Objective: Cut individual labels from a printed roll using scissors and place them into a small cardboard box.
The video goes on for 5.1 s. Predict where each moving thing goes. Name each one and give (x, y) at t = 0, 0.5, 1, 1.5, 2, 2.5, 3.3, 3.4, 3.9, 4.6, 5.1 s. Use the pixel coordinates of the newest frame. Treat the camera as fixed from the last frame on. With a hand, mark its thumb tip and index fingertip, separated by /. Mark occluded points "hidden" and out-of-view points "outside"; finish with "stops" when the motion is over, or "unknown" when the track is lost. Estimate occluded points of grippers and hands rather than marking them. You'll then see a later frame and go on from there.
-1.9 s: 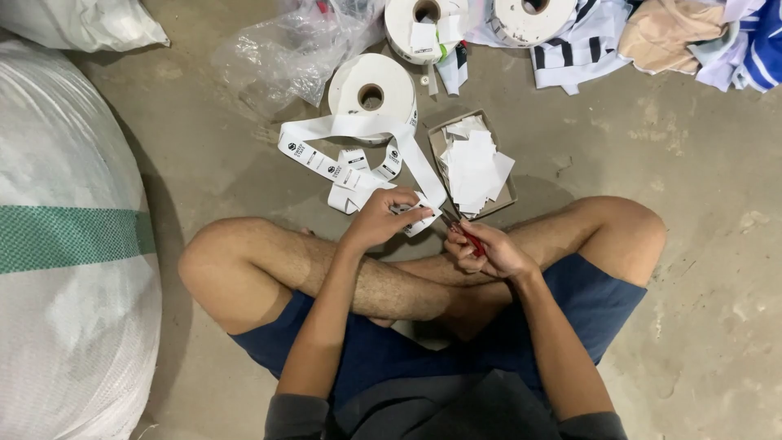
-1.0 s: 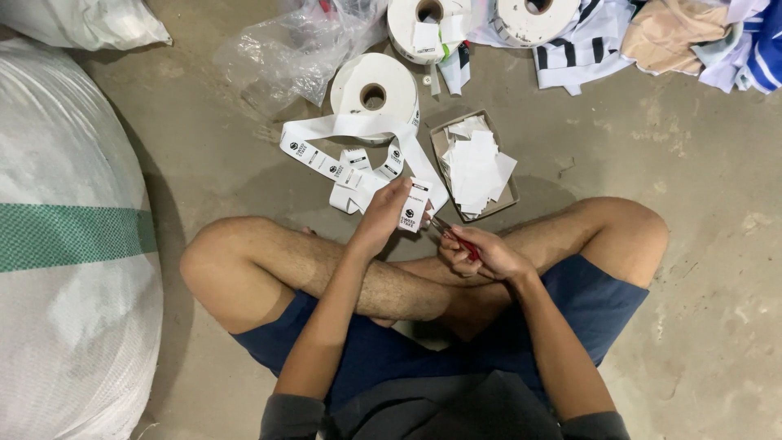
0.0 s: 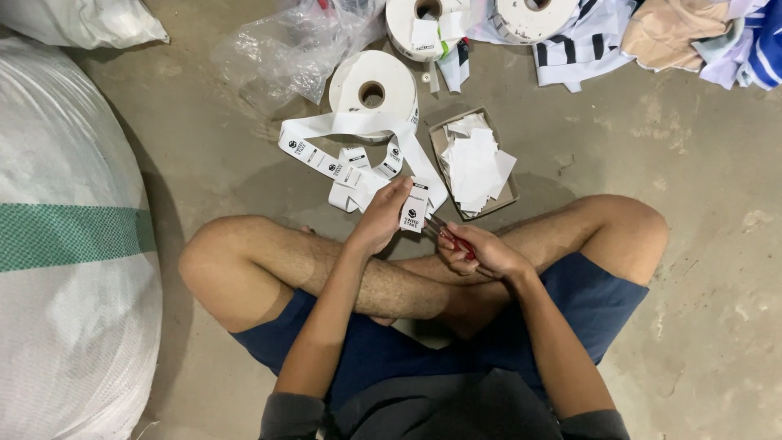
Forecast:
red-handled thread snips: (450, 236) (448, 236) (459, 233) (491, 203) (486, 206) (483, 209) (494, 198) (495, 198) (460, 219) hidden hidden
left hand: (396, 183)/(410, 186) (394, 183)/(408, 184) (400, 182)/(414, 184) (426, 189)/(424, 194) (427, 191)/(426, 205) (423, 191)/(422, 192) (439, 212)/(421, 169) (441, 220)/(435, 183) (427, 215)/(429, 184) (438, 228)/(444, 192) (441, 229)/(443, 186)
right hand: (448, 222)/(448, 246) (447, 223)/(448, 246) (454, 215)/(452, 240) (449, 209)/(478, 214) (449, 210)/(478, 224) (447, 215)/(473, 221) (455, 207)/(486, 210) (459, 204)/(486, 210) (465, 210)/(450, 220) (457, 218)/(445, 217) (459, 218)/(448, 217)

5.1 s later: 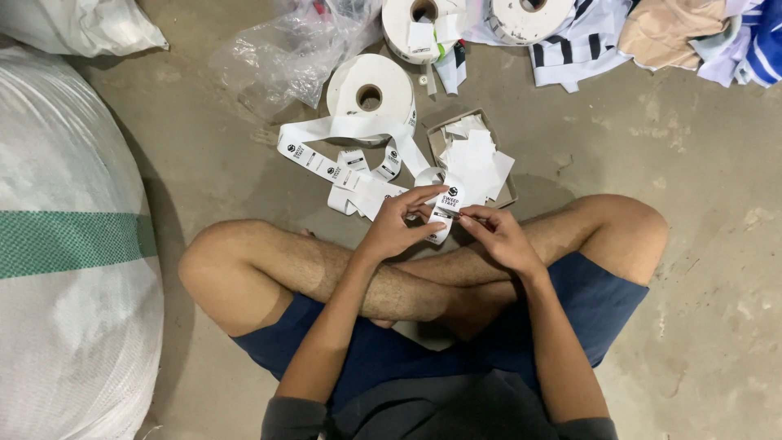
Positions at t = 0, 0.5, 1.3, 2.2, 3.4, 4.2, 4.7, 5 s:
red-handled thread snips: hidden hidden hidden hidden (493, 201) (480, 192) (511, 192) (513, 192)
left hand: (443, 229)/(445, 186) (444, 232)/(449, 194) (445, 237)/(449, 194) (444, 239)/(450, 194) (442, 228)/(440, 178) (411, 193)/(403, 174) (456, 247)/(463, 225) (443, 266)/(448, 265)
right hand: (460, 218)/(449, 217) (459, 222)/(453, 233) (462, 225)/(452, 235) (463, 224)/(450, 229) (466, 217)/(487, 218) (485, 208)/(483, 196) (468, 199)/(503, 209) (472, 193)/(504, 209)

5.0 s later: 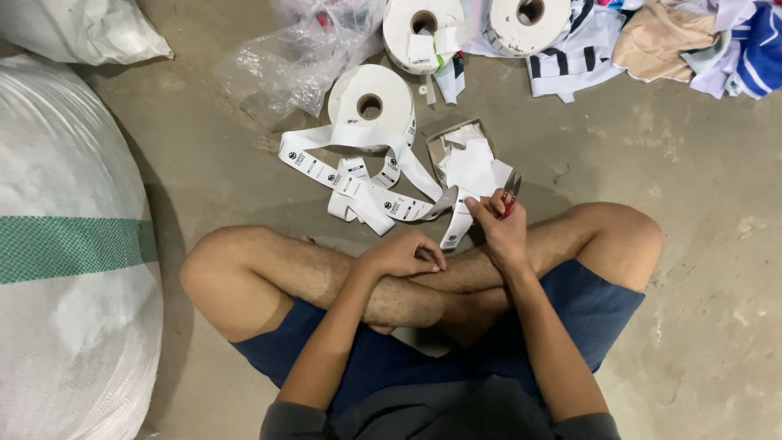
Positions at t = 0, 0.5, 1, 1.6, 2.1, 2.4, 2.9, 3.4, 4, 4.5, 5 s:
red-handled thread snips: (510, 197) (480, 211) (493, 207) (491, 208) (492, 209) (493, 209) (494, 209) (493, 210) (493, 211) (459, 233) (459, 231)
left hand: (440, 269)/(446, 269) (444, 225)/(449, 202) (441, 220)/(440, 205) (441, 214)/(444, 201) (439, 213)/(441, 207) (438, 212)/(442, 207) (439, 214)/(444, 209) (440, 215)/(444, 211) (444, 213)/(446, 207) (427, 202)/(429, 201) (427, 202)/(429, 201)
right hand: (469, 197)/(500, 214) (450, 221)/(479, 229) (450, 216)/(483, 223) (447, 214)/(485, 226) (448, 215)/(483, 228) (449, 216)/(485, 228) (450, 216)/(486, 229) (450, 218)/(486, 230) (458, 210)/(485, 224) (465, 215)/(457, 244) (468, 214)/(461, 244)

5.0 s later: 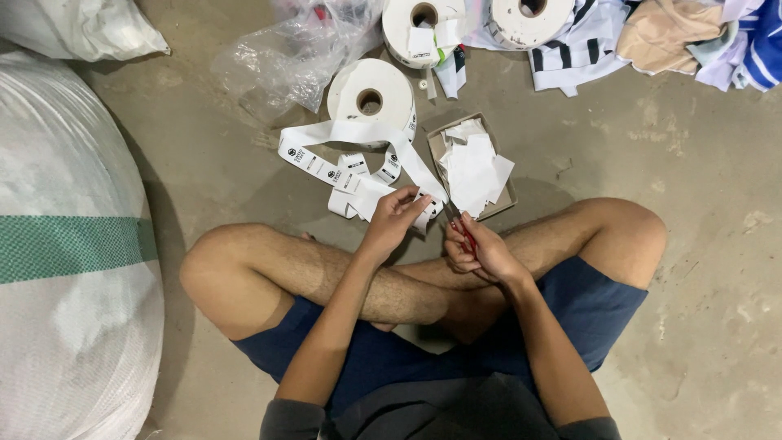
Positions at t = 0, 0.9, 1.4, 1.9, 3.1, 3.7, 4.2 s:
left hand: (426, 197)/(428, 196) (429, 199)/(430, 196) (438, 209)/(438, 206) (439, 211)/(439, 207) (441, 218)/(440, 217) stops

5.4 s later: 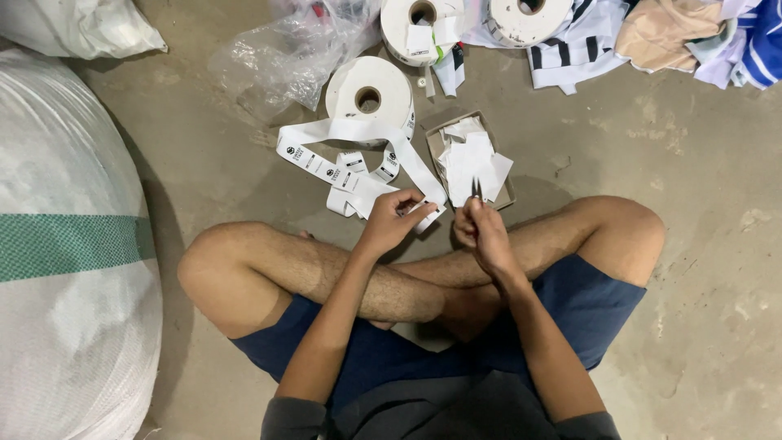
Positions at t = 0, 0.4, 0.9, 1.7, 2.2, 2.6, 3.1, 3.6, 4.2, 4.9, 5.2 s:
red-handled thread snips: (477, 198) (487, 201) (520, 196) (481, 183) (473, 198) (480, 198) (462, 186) (472, 180) (465, 175) (462, 157) (450, 147)
white printed label strip: (360, 169) (360, 169) (371, 182) (359, 175) stops
left hand: (434, 207)/(429, 209) (439, 208)/(434, 211) (440, 233)/(437, 228) (398, 178)/(420, 194) (427, 207)/(435, 186) (416, 199)/(426, 189) (407, 186)/(412, 175) (395, 199)/(419, 187) (403, 193)/(411, 188) (410, 192)/(415, 189) (410, 194)/(416, 191)
right hand: (473, 199)/(472, 217) (445, 213)/(478, 218) (479, 188)/(508, 211) (475, 192)/(488, 194) (445, 217)/(475, 219) (457, 192)/(479, 204) (459, 192)/(464, 182) (467, 190)/(486, 167) (452, 187)/(479, 172) (444, 171)/(473, 151) (443, 164)/(462, 133)

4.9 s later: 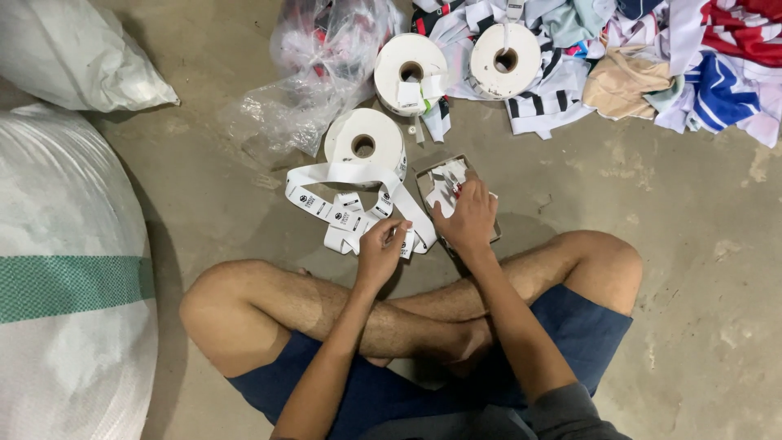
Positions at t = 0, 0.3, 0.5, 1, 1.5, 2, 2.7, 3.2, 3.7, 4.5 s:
red-handled thread snips: (453, 193) (443, 184) (454, 181) (463, 208) (482, 206) (486, 201) (481, 202) (490, 206) (479, 232) (464, 242)
small cardboard box of labels: (457, 204) (457, 204) (457, 204) (457, 204) (462, 204) (472, 199) stops
left hand: (406, 225)/(410, 223) (406, 227)/(412, 224) (410, 231)/(414, 224) (407, 234)/(410, 226) (405, 234)/(408, 229) (413, 236)/(413, 231) (413, 238)/(404, 225) (411, 235)/(407, 229) (422, 238)/(424, 225) (425, 234)/(430, 221)
right hand: (437, 206)/(463, 188) (436, 199)/(452, 172) (438, 194)/(459, 168) (448, 222)/(474, 202) (460, 218)/(487, 208) (455, 221)/(493, 209) (464, 219)/(489, 210) (467, 206)/(486, 213) (444, 240)/(473, 246) (433, 258)/(461, 257)

